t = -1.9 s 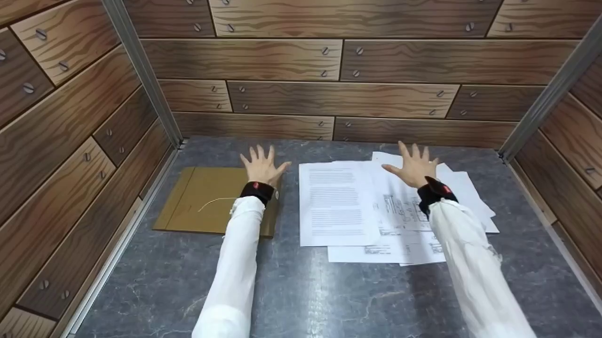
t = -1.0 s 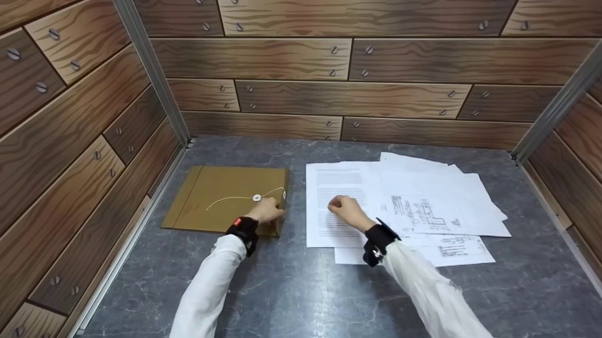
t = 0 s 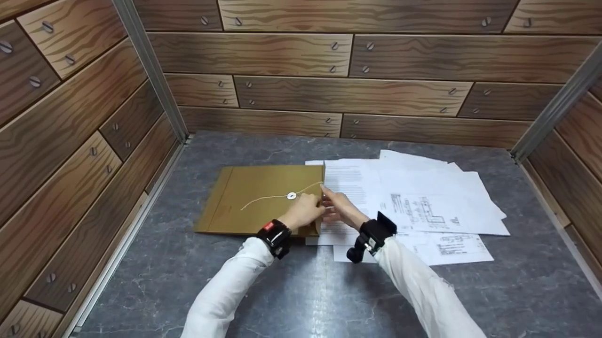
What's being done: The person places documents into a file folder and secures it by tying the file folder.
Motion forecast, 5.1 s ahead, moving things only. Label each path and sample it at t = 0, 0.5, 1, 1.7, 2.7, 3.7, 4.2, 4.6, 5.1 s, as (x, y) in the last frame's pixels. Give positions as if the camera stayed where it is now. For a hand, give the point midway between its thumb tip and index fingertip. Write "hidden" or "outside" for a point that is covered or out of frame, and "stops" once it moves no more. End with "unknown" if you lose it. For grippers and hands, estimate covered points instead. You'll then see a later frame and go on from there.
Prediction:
brown string-tie file folder: (263, 199) (270, 197) (279, 193) (300, 197) (303, 208) (302, 207) (305, 204) (307, 201) (312, 187)
left hand: (329, 212) (335, 209) (322, 192) (308, 156) (320, 158) (317, 157) (317, 153) (321, 149) (346, 147)
right hand: (327, 198) (335, 198) (346, 194) (361, 176) (365, 159) (403, 167) (370, 177) (380, 180) (374, 173)

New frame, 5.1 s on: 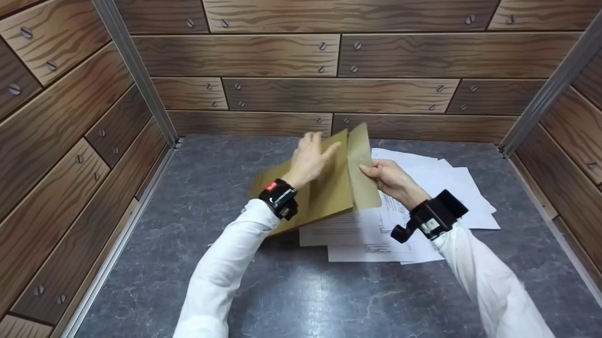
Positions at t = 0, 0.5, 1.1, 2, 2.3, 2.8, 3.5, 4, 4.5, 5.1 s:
brown string-tie file folder: (303, 188) (294, 185) (285, 180) (277, 182) (283, 175) (283, 165) (267, 155) (268, 176) (252, 182) (239, 188)
left hand: (336, 147) (337, 167) (321, 161) (309, 171) (294, 162) (285, 154) (266, 143) (269, 161) (258, 176) (246, 197)
right hand: (365, 172) (359, 174) (356, 184) (338, 180) (346, 185) (336, 174) (320, 172) (312, 197) (302, 207) (353, 207)

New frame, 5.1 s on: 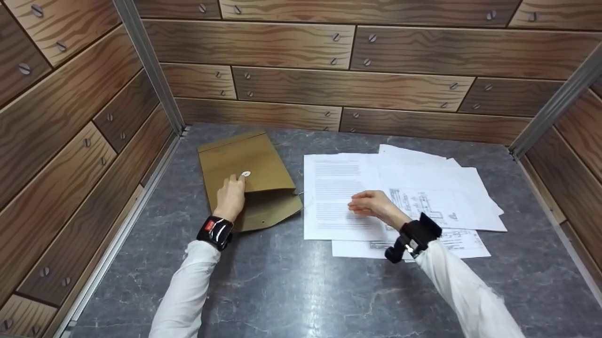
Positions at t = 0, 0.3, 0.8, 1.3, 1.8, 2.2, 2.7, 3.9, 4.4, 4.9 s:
white sheet with printed text: (340, 195) (340, 195) (347, 195) (349, 195) (355, 197) (365, 185) (389, 164) (343, 180) (364, 199) (362, 206)
left hand: (252, 189) (251, 194) (294, 200) (320, 218) (326, 218) (330, 214) (340, 201) (313, 200) (316, 207) (312, 207)
right hand: (360, 202) (373, 203) (384, 197) (390, 200) (387, 206) (396, 204) (402, 197) (394, 195) (409, 192) (399, 209)

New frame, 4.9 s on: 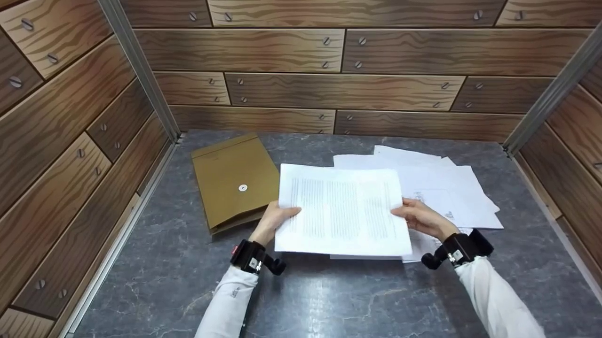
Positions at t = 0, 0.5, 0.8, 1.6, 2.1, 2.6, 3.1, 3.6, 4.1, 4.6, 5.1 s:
brown string-tie file folder: (240, 181) (240, 181) (240, 181) (240, 181) (240, 180) (242, 179) (248, 181) (254, 182) (258, 184) (262, 183) (265, 183)
white sheet with printed text: (341, 209) (348, 212) (354, 210) (363, 211) (363, 212) (364, 204) (366, 196) (365, 201) (354, 197) (340, 197) (324, 198)
left hand: (308, 211) (313, 213) (301, 207) (257, 209) (251, 208) (258, 205) (274, 207) (283, 205) (292, 206) (299, 200) (304, 199)
right hand: (394, 209) (389, 213) (393, 213) (402, 214) (403, 215) (405, 209) (407, 201) (406, 202) (397, 200) (380, 201) (355, 197)

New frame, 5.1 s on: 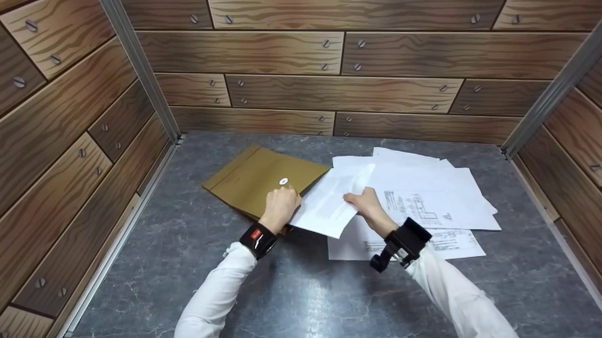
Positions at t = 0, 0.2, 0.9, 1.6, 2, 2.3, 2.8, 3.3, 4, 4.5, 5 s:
brown string-tie file folder: (264, 183) (265, 183) (267, 184) (277, 188) (277, 188) (278, 187) (271, 185) (254, 182) (248, 181) stops
white sheet with printed text: (323, 199) (318, 198) (310, 201) (310, 200) (307, 194) (306, 195) (299, 193) (275, 197) hidden hidden hidden
left hand: (303, 199) (303, 197) (300, 191) (302, 188) (302, 189) (302, 191) (294, 192) (270, 195) (265, 206) (287, 207) (309, 214)
right hand: (354, 198) (348, 197) (340, 215) (326, 217) (317, 215) (316, 213) (315, 210) (340, 213) (392, 210) (407, 224) (409, 223)

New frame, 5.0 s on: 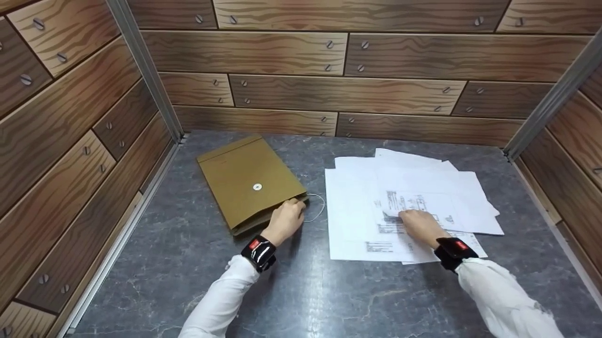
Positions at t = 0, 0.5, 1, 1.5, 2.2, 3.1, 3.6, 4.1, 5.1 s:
white sheet with technical drawing: (434, 199) (407, 199) (368, 206) (369, 212) (356, 202) (352, 207) (350, 213) (355, 212) (364, 214)
left hand: (311, 214) (324, 212) (329, 210) (335, 218) (320, 209) (313, 211) (313, 213) (307, 208) (265, 212)
right hand: (411, 224) (384, 211) (352, 224) (342, 238) (384, 210) (400, 208) (393, 215) (396, 215) (404, 216)

